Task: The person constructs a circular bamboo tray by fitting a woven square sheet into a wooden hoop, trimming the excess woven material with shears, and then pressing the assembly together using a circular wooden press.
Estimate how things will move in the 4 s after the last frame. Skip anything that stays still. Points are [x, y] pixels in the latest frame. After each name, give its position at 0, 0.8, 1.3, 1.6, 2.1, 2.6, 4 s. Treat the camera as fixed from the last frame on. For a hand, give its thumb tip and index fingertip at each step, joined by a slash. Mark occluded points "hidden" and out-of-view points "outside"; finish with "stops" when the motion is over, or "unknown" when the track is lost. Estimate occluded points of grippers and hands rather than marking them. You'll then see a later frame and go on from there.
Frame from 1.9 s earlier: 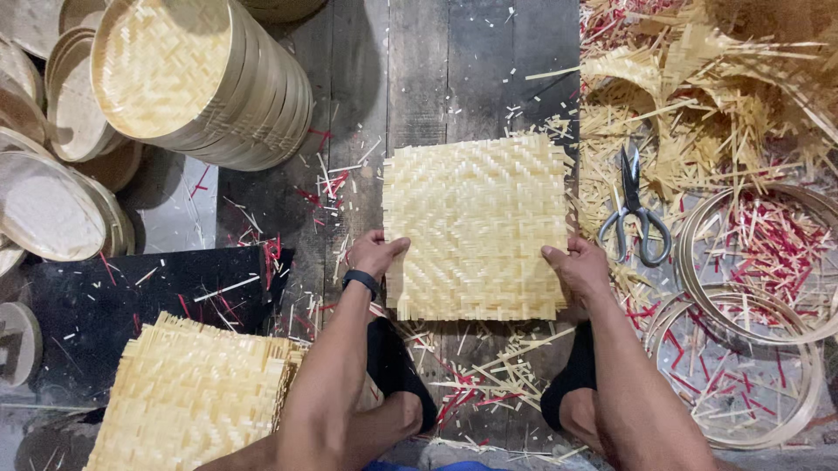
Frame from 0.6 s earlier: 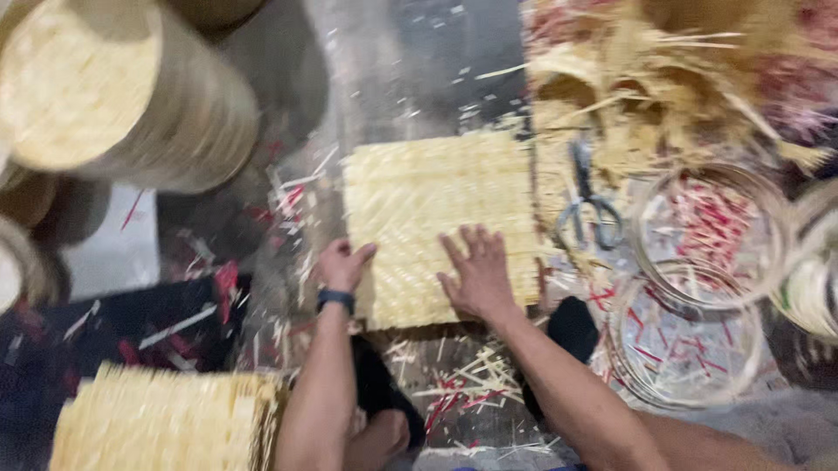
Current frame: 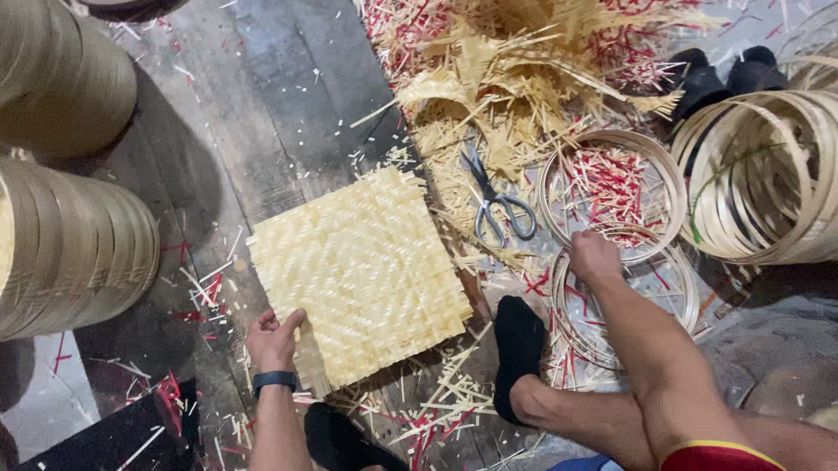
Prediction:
thin bamboo hoop: [611, 198] [658, 214] [551, 253] [444, 327] [420, 360] [395, 353] [323, 308]
left hand: [301, 312]/[275, 313] [301, 306]/[270, 305] [333, 254]/[350, 239] [294, 264]/[316, 291] [262, 270]/[295, 290] [260, 308]/[280, 337] [240, 308]/[247, 308]
right hand: [576, 250]/[579, 243] [630, 223]/[632, 226] [683, 113]/[658, 146] [564, 149]/[525, 175] [538, 189]/[500, 216] [523, 199]/[516, 244] [426, 231]/[427, 223]

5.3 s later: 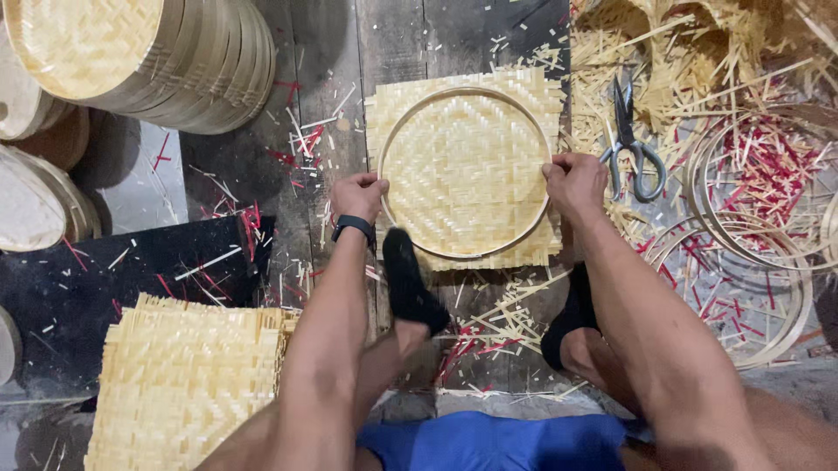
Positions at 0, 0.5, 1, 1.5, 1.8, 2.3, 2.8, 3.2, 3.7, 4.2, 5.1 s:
woven bamboo sheet: [465, 170] [465, 170] [465, 170] [467, 179] [464, 179] [471, 181] [465, 194] [468, 198] [463, 207] [463, 197] [452, 193]
thin bamboo hoop: [465, 173] [462, 179] [462, 187] [465, 180] [463, 179] [470, 183] [468, 193] [469, 194] [465, 205] [464, 193] [453, 196]
left hand: [382, 184]/[374, 178] [383, 191]/[376, 186] [384, 196]/[368, 186] [452, 98]/[449, 96] [450, 97]/[449, 100] [455, 103]/[453, 97] [468, 102]/[451, 119] [469, 103]/[442, 128] [448, 103]/[437, 102] [383, 140]/[388, 169] [369, 186]/[347, 188]
right hand: [549, 166]/[554, 160] [543, 173]/[551, 167] [486, 217]/[516, 148] [457, 269]/[446, 216] [444, 266]/[441, 215] [433, 255]/[433, 220] [514, 133]/[525, 146] [516, 113]/[527, 133] [462, 89]/[468, 102] [396, 112]/[426, 123] [514, 219]/[519, 206]

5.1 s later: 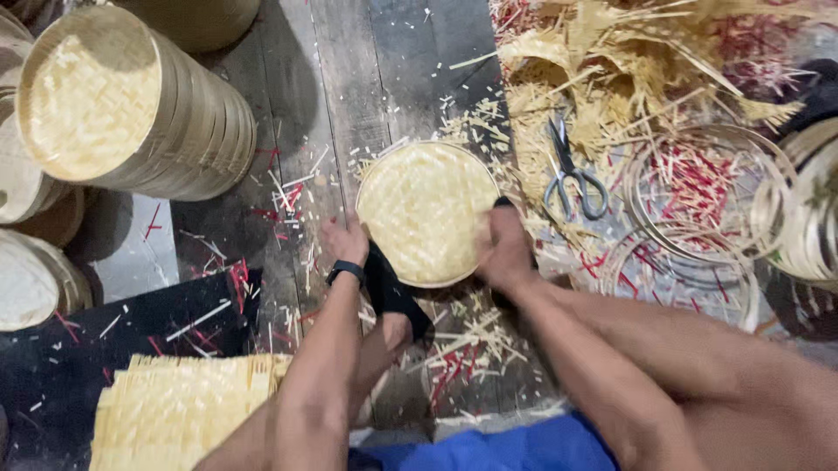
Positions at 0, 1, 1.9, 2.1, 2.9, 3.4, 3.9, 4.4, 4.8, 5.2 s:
woven bamboo sheet: [429, 213] [437, 205] [465, 219] [471, 206] [475, 217] [479, 229] [466, 223] [464, 228] stops
thin bamboo hoop: [429, 215] [437, 207] [466, 224] [471, 209] [475, 220] [479, 229] [466, 225] [464, 231] stops
large metal shears: [568, 169] [568, 169] [568, 169] [568, 169] [568, 169] [578, 171] [591, 188] [549, 210] [536, 209] [530, 199]
left hand: [353, 212]/[333, 216] [346, 204]/[366, 204] [454, 230]/[426, 184] [454, 227]/[421, 182] [457, 233]/[427, 188] [463, 224]/[451, 177] [491, 249]/[487, 203] [488, 249]/[490, 209] [477, 266]/[494, 227] [472, 268]/[493, 234]
right hand: [483, 229]/[486, 217] [501, 193]/[514, 195] [474, 231]/[491, 183] [482, 216]/[488, 166] [488, 223]/[493, 178] [579, 210]/[606, 194] [578, 211]/[583, 214] [540, 234]/[551, 245] [543, 228]/[565, 218] [549, 214]/[568, 210]

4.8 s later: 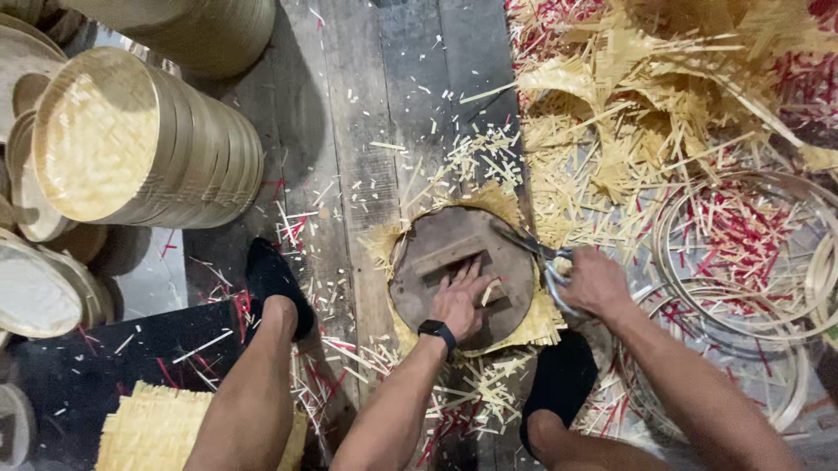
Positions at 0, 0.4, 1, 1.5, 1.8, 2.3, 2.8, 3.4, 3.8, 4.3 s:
large metal shears: [541, 251] [539, 239] [547, 245] [558, 249] [521, 230] [524, 226] [530, 236] [546, 244] [541, 236] [534, 236]
left hand: [473, 315]/[491, 275] [467, 317]/[490, 281] [461, 322]/[492, 299] [467, 328]/[480, 315] [496, 265]/[426, 258] [501, 289]/[438, 250] [497, 313]/[454, 253] [479, 336]/[475, 268] [469, 328]/[477, 279] [458, 324]/[479, 293]
right hand: [545, 275]/[572, 262] [554, 258]/[577, 253] [561, 261]/[580, 259] [577, 259]/[600, 261] [548, 249]/[566, 252] [536, 238]/[559, 234] [548, 248]/[563, 241] [560, 256]/[587, 258] [557, 260]/[580, 244] [562, 258]/[576, 244]

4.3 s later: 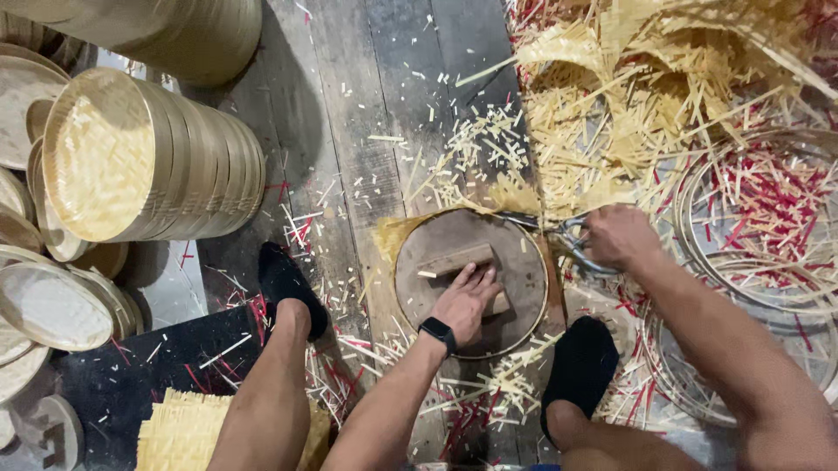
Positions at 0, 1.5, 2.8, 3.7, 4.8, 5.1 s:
large metal shears: [550, 225] [564, 232] [549, 228] [531, 221] [620, 182] [620, 182]
left hand: [475, 318]/[496, 286] [514, 288]/[449, 247] [494, 315]/[489, 251] [478, 334]/[506, 273] [480, 217]/[468, 216] [501, 213]/[485, 213]
right hand: [584, 245]/[599, 230] [584, 238]/[606, 223] [574, 236]/[585, 229] [559, 231]/[574, 224] [540, 277]/[550, 277] [549, 279]/[558, 287]

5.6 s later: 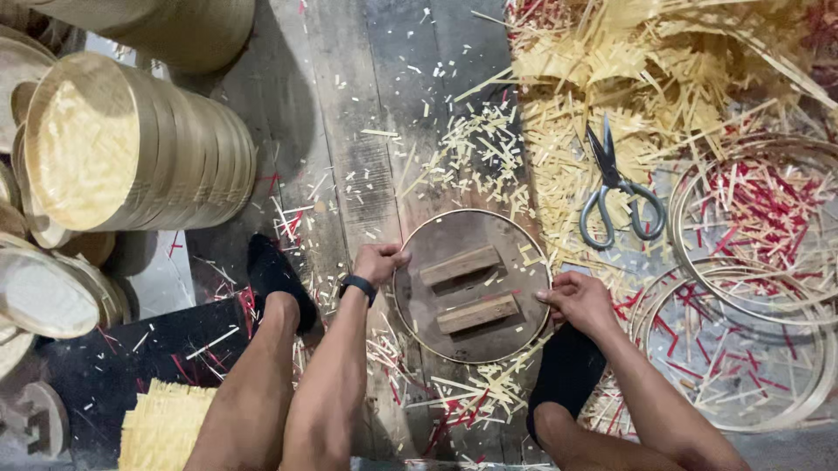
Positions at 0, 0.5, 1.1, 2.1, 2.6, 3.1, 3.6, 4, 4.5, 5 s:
woven bamboo sheet: hidden hidden hidden hidden [471, 243] [416, 245] [398, 243] [453, 251] [452, 250] [276, 114]
thin bamboo hoop: [473, 285] [474, 284] [480, 264] [457, 237] [474, 248] [416, 245] [398, 243] [453, 251] [452, 250] [276, 114]
round wooden press with two cleats: [473, 285] [473, 284] [480, 264] [456, 236] [480, 258] [507, 316] [486, 247] [468, 250] stops
left hand: [405, 256]/[402, 254] [407, 268]/[400, 272] [408, 292]/[411, 295] [429, 300]/[404, 274] [444, 292]/[425, 252] [350, 247]/[358, 232] [288, 217]/[318, 228] [365, 214]/[376, 219] [544, 281]/[527, 247] [289, 219]/[292, 202]
right hand: [540, 293]/[551, 288] [542, 295]/[550, 290] [555, 269]/[551, 270] [530, 254]/[523, 243] [490, 262]/[470, 254] [548, 318]/[526, 305] [544, 274]/[516, 267] [541, 320]/[539, 315] [538, 327]/[547, 332] [537, 318]/[540, 314]

